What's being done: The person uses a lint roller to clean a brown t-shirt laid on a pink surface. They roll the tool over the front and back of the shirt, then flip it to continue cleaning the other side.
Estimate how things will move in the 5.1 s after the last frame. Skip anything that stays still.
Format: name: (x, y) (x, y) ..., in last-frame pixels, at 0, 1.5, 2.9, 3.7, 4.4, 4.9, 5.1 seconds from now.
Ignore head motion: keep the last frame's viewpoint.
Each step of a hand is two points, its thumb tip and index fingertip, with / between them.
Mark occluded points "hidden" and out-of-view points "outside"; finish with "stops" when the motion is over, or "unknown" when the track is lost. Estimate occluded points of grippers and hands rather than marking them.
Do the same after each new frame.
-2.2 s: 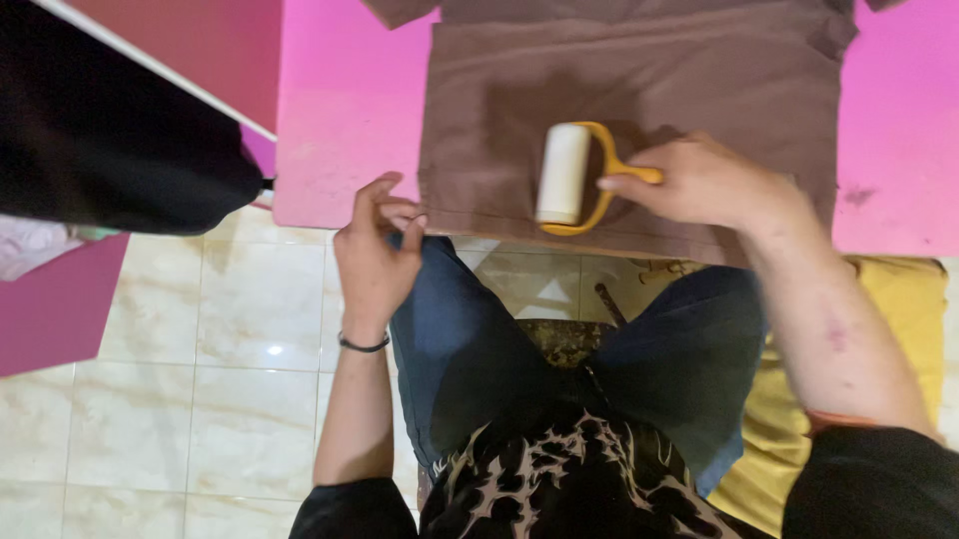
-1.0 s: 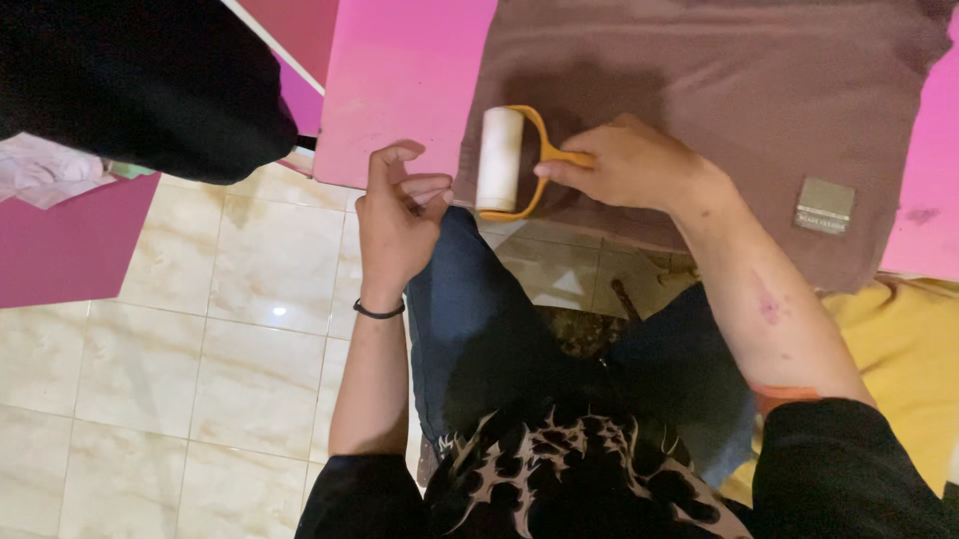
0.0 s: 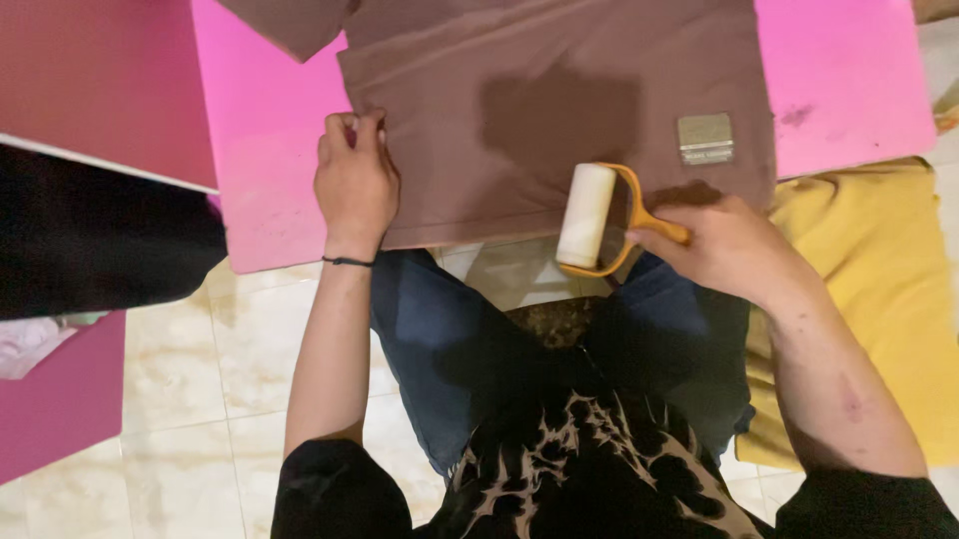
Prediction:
yellow-handled lint roller: (614, 220) (797, 182) (814, 154) (703, 149) (569, 168) (466, 210) (544, 192)
left hand: (381, 138)/(380, 114) (744, 69)/(767, 33) (405, 178)/(387, 135) (391, 174)/(374, 134) (368, 163)/(354, 133) (338, 152)/(335, 141) (329, 144)/(339, 138)
right hand: (637, 241)/(646, 234) (801, 217)/(813, 199) (841, 166)/(856, 144) (750, 160)/(747, 140) (605, 167)/(607, 165) (494, 210)/(497, 212) (565, 198)/(565, 192)

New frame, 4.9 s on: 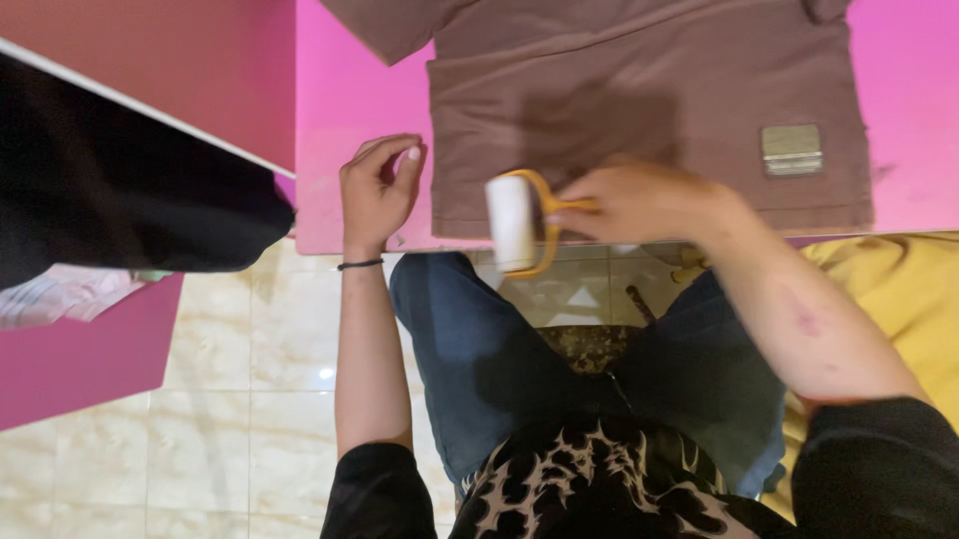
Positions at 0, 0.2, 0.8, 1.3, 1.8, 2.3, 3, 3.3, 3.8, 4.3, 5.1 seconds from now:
yellow-handled lint roller: (533, 219) (616, 210) (586, 217) (861, 96) (846, 182) (871, 126) outside outside stops
brown t-shirt: (641, 78) (641, 78) (641, 78) (638, 82) (649, 105) (629, 147) (589, 138) (583, 136) (580, 88) (610, 151) (600, 132)
left hand: (417, 149)/(415, 138) (411, 140)/(419, 136) (354, 132)/(383, 135) (516, 107)/(481, 23) (492, 186)/(486, 159) (438, 197)/(442, 185) (363, 166)/(373, 150) (427, 163)/(438, 145) (595, 174)/(587, 97) (514, 147)/(562, 136) (352, 60)/(342, 29)
right hand: (558, 223)/(558, 226) (631, 221)/(629, 215) (603, 231)/(602, 230) (812, 153)/(839, 135) (793, 237)/(823, 204) (825, 200)/(841, 166) outside (811, 87)/(841, 63) (599, 167)/(579, 169) (621, 173)/(635, 141) outside

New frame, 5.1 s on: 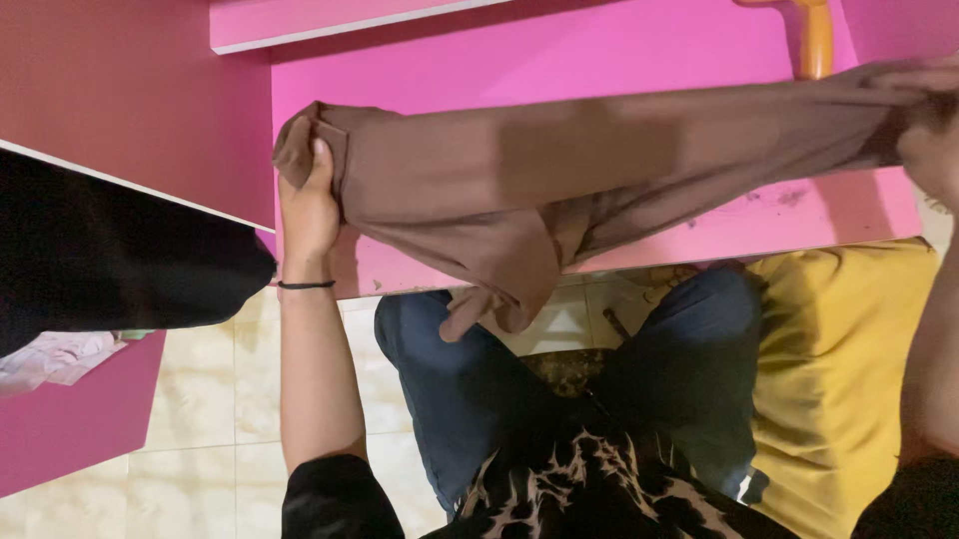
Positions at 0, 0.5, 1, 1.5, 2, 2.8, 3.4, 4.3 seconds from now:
brown t-shirt: (547, 180) (549, 215) (562, 211) (578, 211) (575, 201) (563, 181) (568, 178) (579, 183)
left hand: (319, 134)/(309, 107) (337, 162)/(312, 126) (477, 154)/(462, 102) (481, 99)/(448, 48) (472, 207)/(444, 148) (410, 154)/(379, 105) (424, 169)/(377, 118) (415, 166)/(372, 136)
right hand: (865, 138)/(844, 117) (830, 147)/(827, 136) (692, 203)/(697, 149) (720, 184)/(751, 114) (675, 215)/(716, 180) (669, 130)/(690, 59) (683, 168)/(716, 105) (838, 142)/(886, 130)

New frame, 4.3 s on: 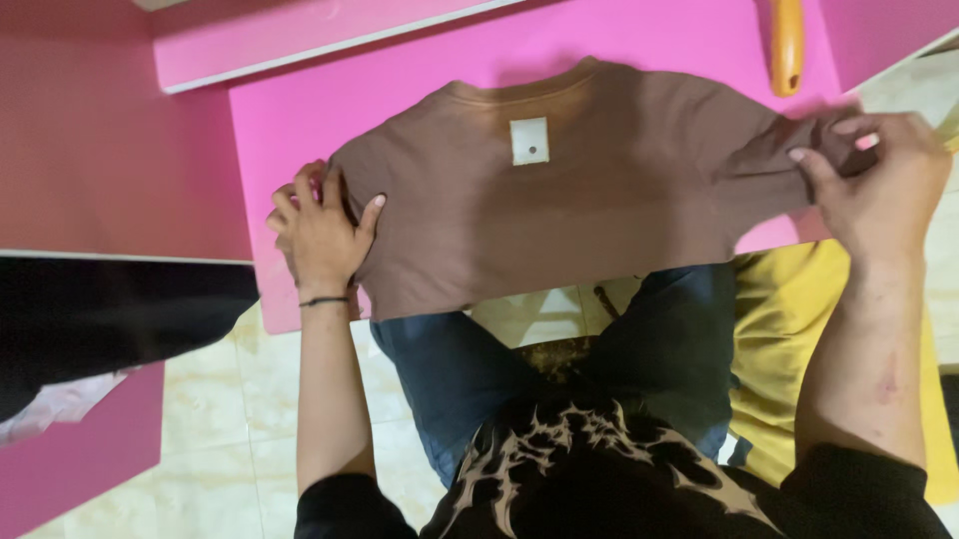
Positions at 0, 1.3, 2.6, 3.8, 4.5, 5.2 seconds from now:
yellow-handled lint roller: (787, 30) (727, 120) (754, 215) (797, 191) (853, 212) (864, 203)
left hand: (381, 201)/(335, 174) (551, 150)/(515, 85) (610, 153)/(594, 82) stops
right hand: (797, 158)/(842, 147) (742, 154)/(754, 119) (749, 270)/(778, 231) (772, 239)/(805, 208) (821, 263)/(861, 229) (861, 254)/(884, 219)

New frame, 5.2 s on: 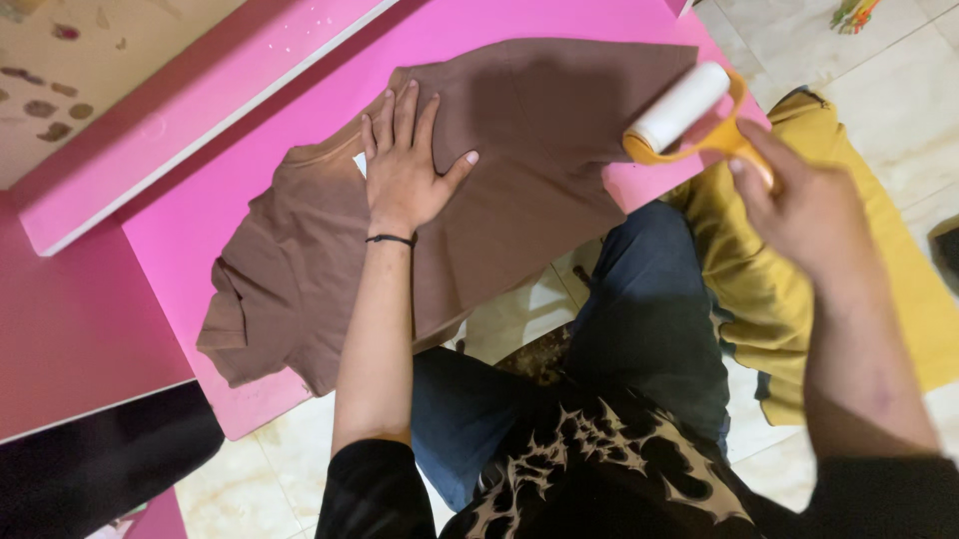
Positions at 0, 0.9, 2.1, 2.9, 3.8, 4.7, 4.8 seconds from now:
yellow-handled lint roller: (698, 126) (567, 64) (503, 78) (557, 81) (563, 118) (575, 181) (519, 170)
left hand: (471, 158)/(429, 99) (310, 296)/(261, 261) (296, 323)/(240, 309) stops
right hand: (729, 171)/(740, 128) (601, 80)/(591, 43) (542, 89)/(524, 47) (608, 95)/(594, 56) (611, 133)/(595, 94) (623, 211)/(613, 165) (560, 200)/(547, 159)

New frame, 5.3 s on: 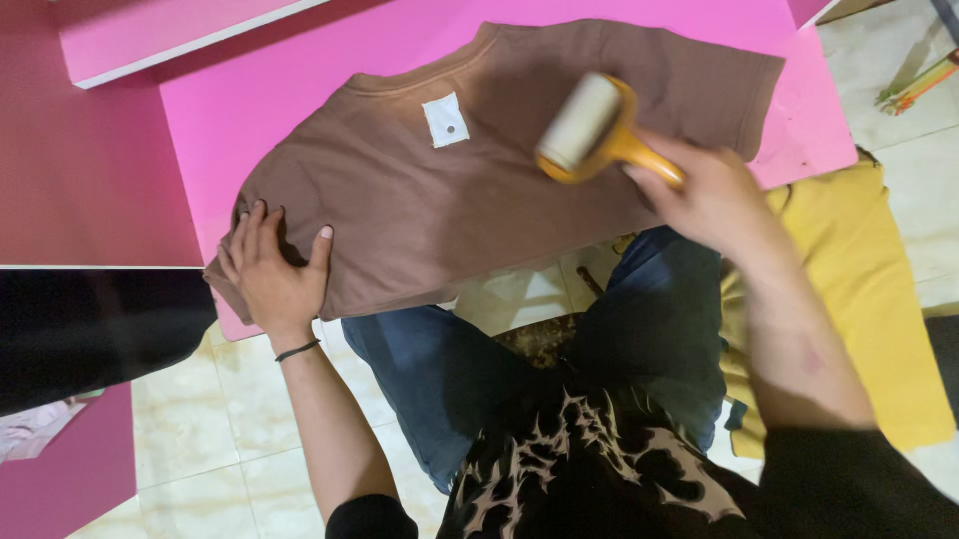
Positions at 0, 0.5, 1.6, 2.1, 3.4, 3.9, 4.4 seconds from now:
yellow-handled lint roller: (602, 133) (558, 164) (456, 196) (516, 204) (336, 280) (294, 233) (398, 255)
brown t-shirt: (472, 183) (472, 183) (472, 183) (458, 188) (431, 204) (435, 197) (435, 197)
left hand: (328, 232)/(280, 213) (324, 232)/(275, 212) (315, 238)/(273, 221) (236, 277)/(215, 266) (205, 302)/(158, 281) (244, 285)/(210, 254) (254, 290)/(243, 258)
right hand: (634, 179)/(635, 134) (622, 181)/(599, 151) (506, 215)/(487, 185) (568, 213)/(534, 177) (377, 287)/(355, 259) (326, 254)/(322, 217) (429, 286)/(430, 248)

